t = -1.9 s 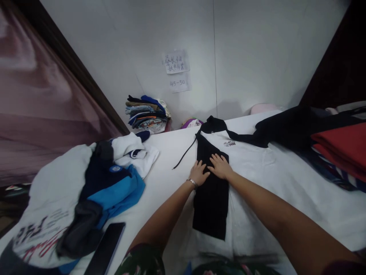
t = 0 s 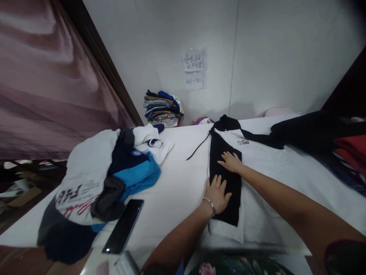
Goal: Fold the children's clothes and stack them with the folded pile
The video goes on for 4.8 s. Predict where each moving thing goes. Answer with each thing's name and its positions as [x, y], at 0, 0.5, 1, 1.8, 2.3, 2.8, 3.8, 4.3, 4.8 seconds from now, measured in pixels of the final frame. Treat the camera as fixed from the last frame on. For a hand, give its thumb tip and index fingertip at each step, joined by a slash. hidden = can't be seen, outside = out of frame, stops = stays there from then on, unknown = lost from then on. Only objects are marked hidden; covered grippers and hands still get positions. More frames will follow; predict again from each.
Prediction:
white hoodie with black sleeves and hood: [245, 182] [249, 181] [247, 183] [246, 183] [245, 180] [245, 179] [256, 177] [249, 178] [256, 176]
left hand: [231, 194]/[226, 181] [214, 196]/[205, 185] [211, 198]/[208, 191] [221, 196]/[215, 183] [216, 196]/[212, 182] [212, 197]/[213, 183] [215, 197]/[214, 183] [218, 194]/[219, 181] [266, 197]/[261, 192]
right hand: [218, 162]/[221, 157] [225, 189]/[223, 178] [219, 215]/[213, 198] [249, 223]/[237, 213] [303, 135]/[302, 132] [302, 117]/[304, 120] [312, 116]/[317, 114] [269, 194]/[252, 184] [290, 178]/[279, 171]

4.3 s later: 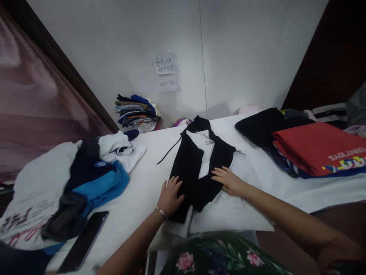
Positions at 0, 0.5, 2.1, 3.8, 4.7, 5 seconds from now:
white hoodie with black sleeves and hood: [209, 176] [209, 173] [207, 179] [195, 177] [192, 184] [195, 175]
left hand: [181, 194]/[183, 182] [214, 192]/[213, 187] [197, 149]/[196, 145] [175, 108]/[176, 103] [190, 182]/[202, 166] [199, 206]/[213, 189]
right hand: [224, 187]/[211, 180] [234, 172]/[228, 166] [258, 201]/[258, 186] [209, 177]/[207, 171] [209, 165]/[206, 164] [208, 160]/[205, 163]

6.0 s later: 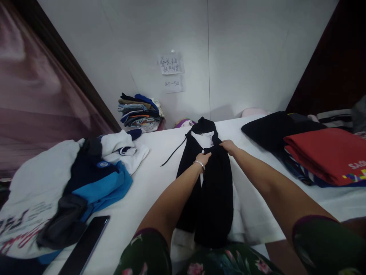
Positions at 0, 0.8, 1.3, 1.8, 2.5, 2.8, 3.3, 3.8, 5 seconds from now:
white hoodie with black sleeves and hood: [209, 183] [205, 175] [206, 174] [207, 178] [209, 180] [208, 179] [206, 180] stops
left hand: [211, 154]/[208, 154] [196, 156]/[197, 158] [199, 156]/[198, 157] [200, 157]/[202, 160] [218, 191]/[219, 193] [214, 202]/[209, 192] [212, 208]/[210, 210] [216, 206]/[213, 205] [200, 206]/[197, 197]
right hand: [218, 143]/[219, 142] [213, 134]/[211, 137] [215, 134]/[212, 137] [224, 157]/[221, 158] [231, 194]/[231, 173] [233, 194]/[231, 173] [228, 194]/[229, 172] [225, 196]/[227, 174] [230, 194]/[227, 178]

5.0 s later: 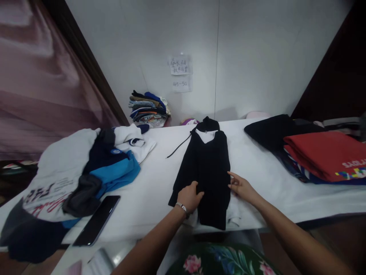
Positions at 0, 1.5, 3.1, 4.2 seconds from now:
white hoodie with black sleeves and hood: [206, 170] [208, 172] [192, 175] [179, 173]
left hand: [201, 192]/[198, 185] [204, 180]/[202, 170] [168, 175]/[168, 171] [184, 219]/[185, 197]
right hand: [228, 184]/[226, 171] [218, 138]/[223, 135] unknown

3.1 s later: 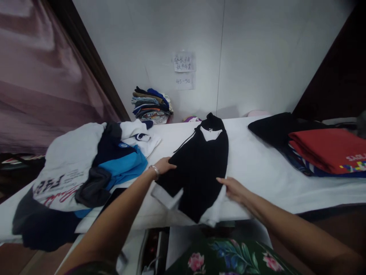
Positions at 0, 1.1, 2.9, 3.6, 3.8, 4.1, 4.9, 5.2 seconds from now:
white hoodie with black sleeves and hood: [200, 168] [186, 168] [215, 170] [214, 174] [211, 173] [210, 174] [207, 175] [204, 176]
left hand: [177, 168]/[177, 165] [193, 210]/[193, 190] [163, 209]/[176, 191] [162, 204]/[173, 191] [161, 210]/[170, 193] [161, 209]/[165, 193] [151, 175]/[149, 174] [151, 174]/[149, 175]

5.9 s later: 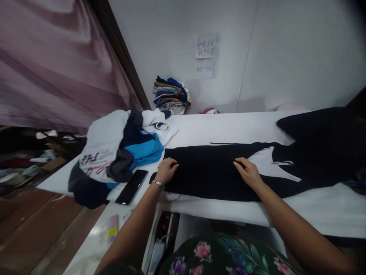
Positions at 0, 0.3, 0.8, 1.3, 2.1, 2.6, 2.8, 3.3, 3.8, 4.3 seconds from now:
left hand: [178, 164]/[178, 164] [177, 162]/[178, 162] [174, 165]/[172, 163] [164, 157]/[162, 161] [166, 154]/[161, 153] [190, 169]/[187, 159] [190, 169]/[187, 160] [200, 147]/[199, 145] [201, 146]/[202, 147] [201, 149]/[202, 151]
right hand: [235, 163]/[234, 162] [231, 158]/[230, 157] [234, 163]/[234, 164] [235, 163]/[235, 163] [232, 161]/[231, 163] [250, 146]/[246, 145] [254, 141]/[247, 139] [245, 148]/[238, 144] [252, 146]/[249, 144] [253, 145]/[254, 149]

